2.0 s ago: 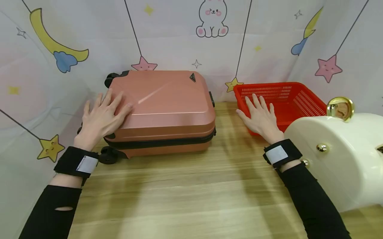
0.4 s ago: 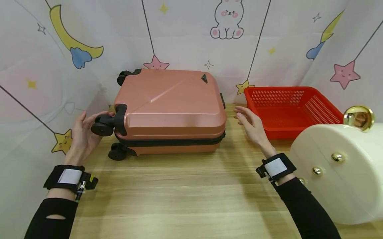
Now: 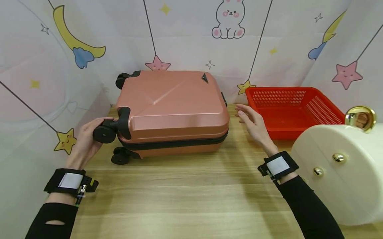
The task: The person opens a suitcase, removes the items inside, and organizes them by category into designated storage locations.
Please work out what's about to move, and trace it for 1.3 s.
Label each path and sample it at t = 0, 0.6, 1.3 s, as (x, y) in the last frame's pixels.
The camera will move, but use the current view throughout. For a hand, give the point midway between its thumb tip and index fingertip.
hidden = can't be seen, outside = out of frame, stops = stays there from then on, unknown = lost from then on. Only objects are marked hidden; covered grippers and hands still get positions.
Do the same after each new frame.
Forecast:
left hand: (107, 120) (113, 129) (122, 119)
right hand: (234, 109) (224, 106) (223, 106)

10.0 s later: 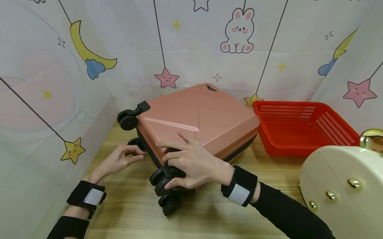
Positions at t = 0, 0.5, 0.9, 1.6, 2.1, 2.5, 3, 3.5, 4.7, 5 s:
left hand: (142, 157) (154, 175) (154, 178) (157, 189) (169, 195) (164, 191) (161, 178) (169, 173) (170, 172) (164, 171)
right hand: (166, 177) (166, 177) (169, 173) (189, 157) (189, 157) (196, 158) (192, 193) (183, 198) (195, 194) (213, 182)

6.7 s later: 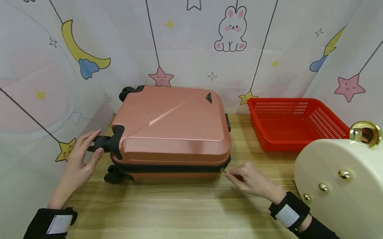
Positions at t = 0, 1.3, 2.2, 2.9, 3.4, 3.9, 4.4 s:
left hand: (102, 140) (200, 161) (210, 154) (213, 153) (213, 152) (214, 154) (218, 160)
right hand: (226, 178) (220, 176) (221, 175) (224, 172) (230, 153) (230, 161) (230, 170)

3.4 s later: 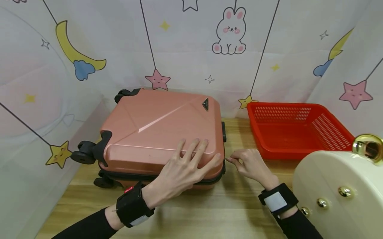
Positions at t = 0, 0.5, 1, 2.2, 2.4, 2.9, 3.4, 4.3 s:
left hand: (206, 161) (206, 163) (210, 170) (211, 174) stops
right hand: (225, 161) (225, 169) (224, 180) (223, 170) (220, 168) (219, 168) (218, 165) (223, 167)

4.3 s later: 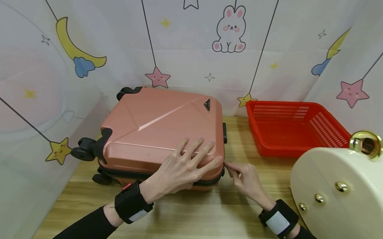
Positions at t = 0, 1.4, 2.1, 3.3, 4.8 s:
left hand: (211, 170) (210, 168) (209, 165) (206, 160) (206, 162)
right hand: (222, 164) (224, 173) (224, 167) (224, 157) (219, 157)

